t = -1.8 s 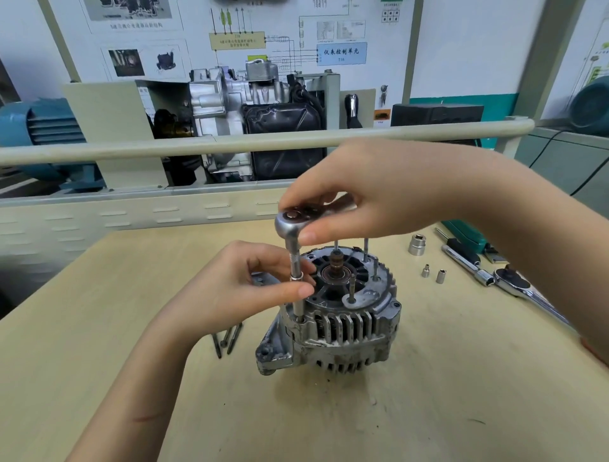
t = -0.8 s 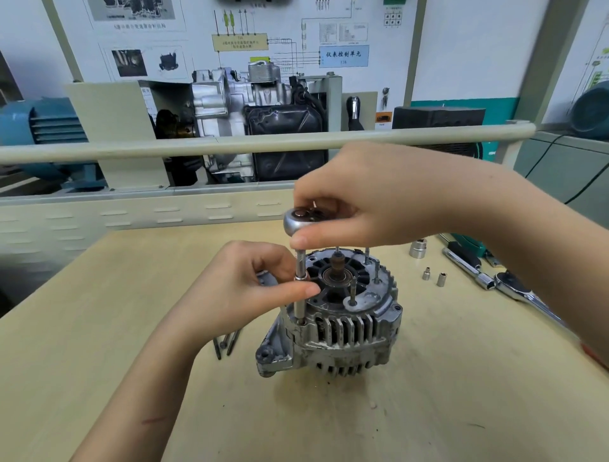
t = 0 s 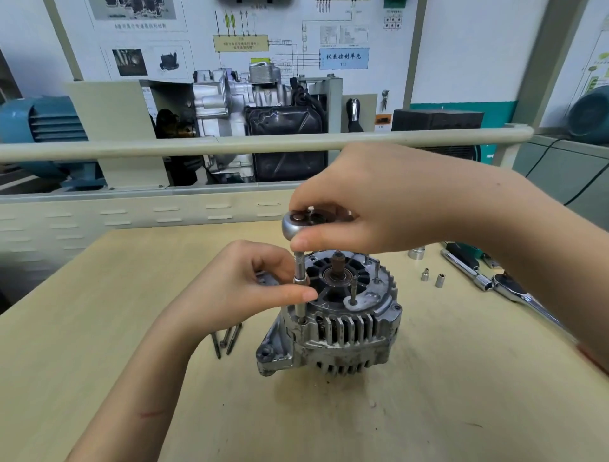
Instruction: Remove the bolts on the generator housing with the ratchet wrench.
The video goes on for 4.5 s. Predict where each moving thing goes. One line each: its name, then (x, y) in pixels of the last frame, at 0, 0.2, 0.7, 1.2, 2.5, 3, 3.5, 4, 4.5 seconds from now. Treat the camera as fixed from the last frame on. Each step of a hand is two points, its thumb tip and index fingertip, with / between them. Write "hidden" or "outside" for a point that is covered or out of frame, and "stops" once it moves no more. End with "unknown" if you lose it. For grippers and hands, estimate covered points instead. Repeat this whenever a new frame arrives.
left hand: (322, 298)/(309, 287) (327, 304)/(332, 289) (323, 299)/(330, 295) (336, 301)/(328, 295) (325, 299)/(330, 287) (325, 295)/(314, 292) (320, 290)/(302, 292) (337, 300)/(290, 294) (332, 295)/(296, 296)
right hand: (286, 242)/(309, 232) (289, 245)/(315, 243) (286, 244)/(299, 238) (288, 244)/(309, 235) (286, 241)/(303, 238) (282, 243)/(305, 239) (286, 241)/(309, 236) (282, 242)/(305, 234) (276, 237)/(298, 236)

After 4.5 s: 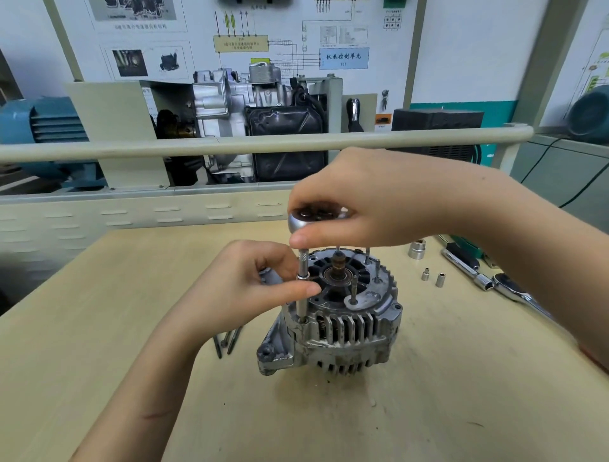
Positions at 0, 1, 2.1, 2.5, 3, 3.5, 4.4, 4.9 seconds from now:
left hand: (332, 295)/(297, 295) (328, 299)/(309, 293) (326, 289)/(328, 287) (333, 285)/(310, 290) (327, 293)/(295, 293) (338, 292)/(288, 295) (328, 290)/(311, 287) (327, 290)/(300, 292)
right hand: (277, 236)/(299, 235) (274, 241)/(299, 235) (279, 233)/(291, 231) (273, 235)/(300, 229) (266, 240)/(298, 228) (268, 241)/(285, 232) (275, 254)/(259, 220) (273, 247)/(269, 224)

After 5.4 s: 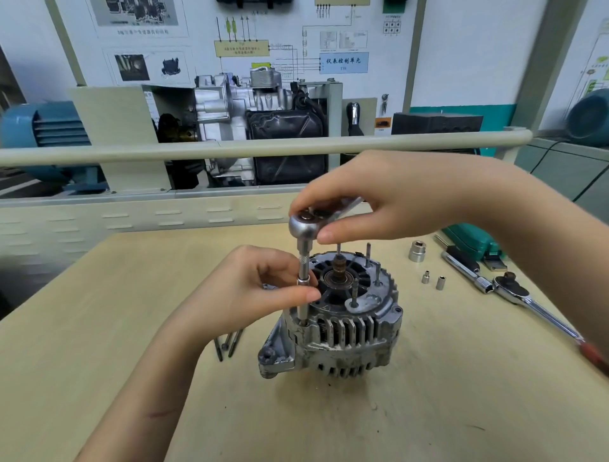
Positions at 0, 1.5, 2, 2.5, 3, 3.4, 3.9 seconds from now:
green-handled ratchet wrench: (319, 216) (313, 219) (312, 220) (314, 220) (309, 221) (305, 219) (310, 223)
left hand: (322, 296)/(324, 288) (322, 301)/(303, 299) (317, 292)/(311, 284) (321, 302)/(323, 295) (325, 296)/(312, 292) (335, 302)/(286, 299) (324, 305)/(308, 307)
right hand: (305, 238)/(278, 223) (291, 238)/(279, 228) (293, 239)/(279, 233) (291, 243)/(287, 236) (289, 244)/(296, 230) (280, 238)/(291, 224) (281, 250)/(291, 234)

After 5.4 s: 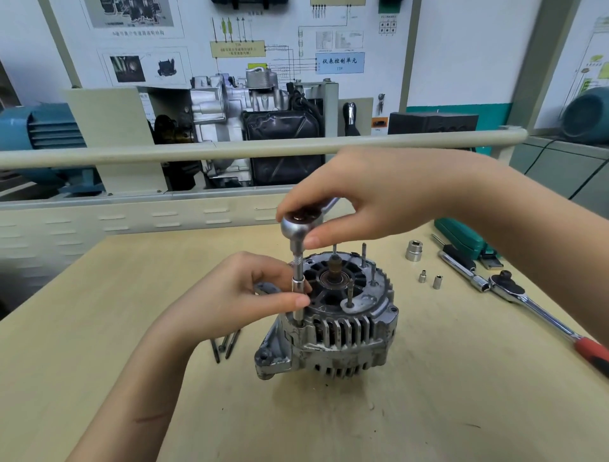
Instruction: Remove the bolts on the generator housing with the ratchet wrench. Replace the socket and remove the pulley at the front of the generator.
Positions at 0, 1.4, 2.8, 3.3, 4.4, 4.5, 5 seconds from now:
green-handled ratchet wrench: (309, 217) (347, 152) (486, 280) (483, 335) (533, 335) stops
silver generator: (332, 317) (332, 317) (332, 317) (332, 317) (333, 304) (329, 297) (321, 295)
long dark bolt: hidden (280, 283) (245, 336) stops
left hand: (324, 304)/(312, 305) (278, 265)/(281, 232) (239, 294)/(238, 303) (270, 341)/(281, 301) (314, 297)/(296, 272) (313, 275)/(296, 264) (295, 262)/(290, 266)
right hand: (292, 240)/(286, 234) (312, 161)/(327, 157) (480, 247)/(472, 247) (432, 337)/(443, 328) (364, 289)/(359, 246) (347, 267)/(349, 239) (343, 253)/(336, 238)

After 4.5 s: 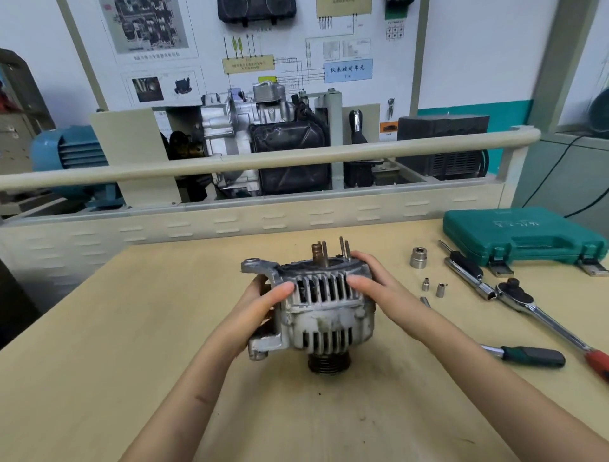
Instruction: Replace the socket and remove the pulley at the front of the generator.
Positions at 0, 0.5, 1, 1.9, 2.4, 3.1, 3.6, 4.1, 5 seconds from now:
silver generator: (319, 307) (313, 304) (305, 296) (321, 274) (307, 276) (331, 283) (331, 283) (329, 283) (338, 287)
chrome extension bar: (471, 279) (471, 279) (471, 279) (471, 279) (471, 279) (471, 279) (471, 279) (471, 279) (447, 240)
left hand: (303, 285)/(290, 274) (286, 273)/(287, 276) (274, 272)/(291, 274) (307, 228)/(308, 268) (287, 233)/(296, 263) (292, 244)/(316, 273) (286, 248)/(300, 277) (284, 253)/(280, 269) (352, 222)/(357, 231)
right hand: (334, 278)/(341, 249) (331, 264)/(329, 248) (309, 252)/(314, 238) (338, 220)/(317, 242) (303, 221)/(304, 253) (315, 228)/(319, 254) (323, 226)/(328, 241) (414, 287)/(414, 281) (442, 248)/(452, 259)

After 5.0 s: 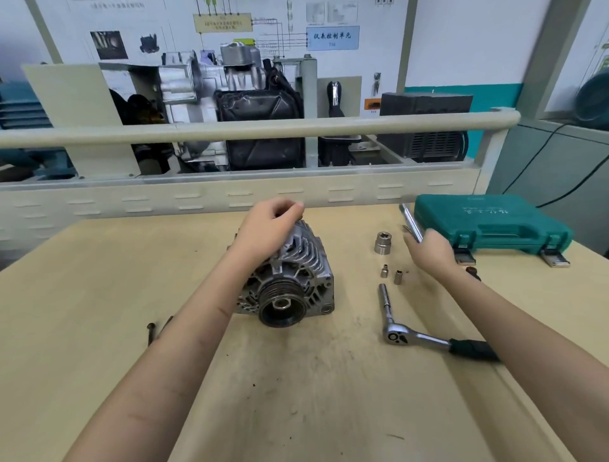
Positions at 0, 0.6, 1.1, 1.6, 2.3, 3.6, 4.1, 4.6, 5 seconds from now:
chrome extension bar: (413, 225) (384, 211) (339, 348) (380, 352) (359, 337) (351, 350) (353, 330) (352, 330) (346, 328)
large chrome socket: (383, 243) (372, 243) (343, 388) (348, 374) (347, 378) (349, 380) (352, 395) (352, 398) (347, 397)
red-handled ratchet wrench: (473, 273) (473, 273) (473, 273) (473, 273) (473, 273) (473, 273) (473, 273) (536, 336) (529, 351)
left hand: (302, 202)/(308, 212) (299, 210)/(309, 213) (271, 270)/(282, 293) (363, 394)/(352, 358) (366, 393)/(362, 368) (364, 393)/(357, 378) (368, 363)/(371, 367) (367, 360)/(368, 366) (361, 355)/(362, 369)
right hand: (406, 234)/(417, 245) (368, 229)/(376, 236) (325, 368)/(363, 368) (380, 351)/(388, 343) (345, 306)/(351, 305) (329, 289)/(345, 315) (411, 269)/(420, 270) (487, 284)/(485, 283) (403, 239)/(414, 282)

